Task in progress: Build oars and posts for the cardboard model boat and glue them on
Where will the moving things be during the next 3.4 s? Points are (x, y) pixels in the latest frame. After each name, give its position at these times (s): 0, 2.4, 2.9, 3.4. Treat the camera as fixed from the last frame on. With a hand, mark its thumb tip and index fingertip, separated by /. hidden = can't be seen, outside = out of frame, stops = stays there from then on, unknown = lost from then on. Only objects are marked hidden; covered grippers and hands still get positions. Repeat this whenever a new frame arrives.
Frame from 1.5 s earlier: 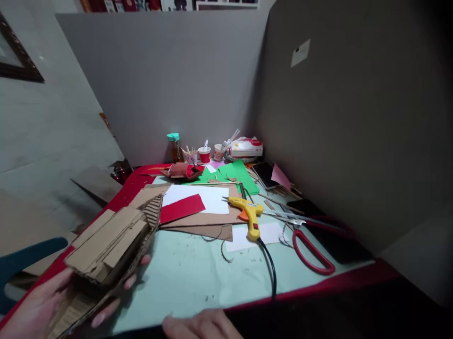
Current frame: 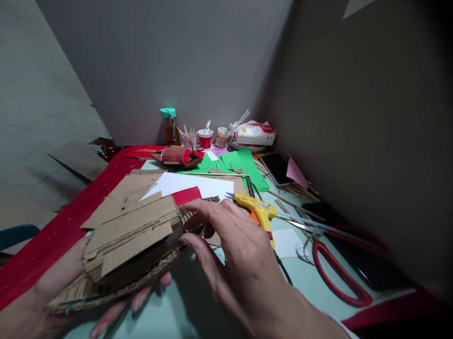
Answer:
brown cardboard model boat: (133, 250) (154, 247) (137, 244) (137, 272)
right hand: (191, 230)/(182, 219) (197, 265)/(180, 265) (213, 265)/(184, 241) (205, 231)/(207, 245)

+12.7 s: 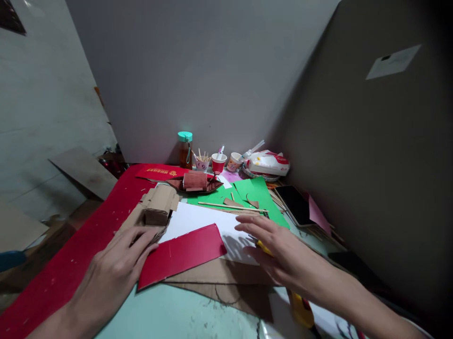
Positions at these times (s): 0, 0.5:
left hand: (150, 245)/(160, 231) (153, 255)/(172, 236)
right hand: (249, 247)/(232, 233) (206, 237)/(200, 236)

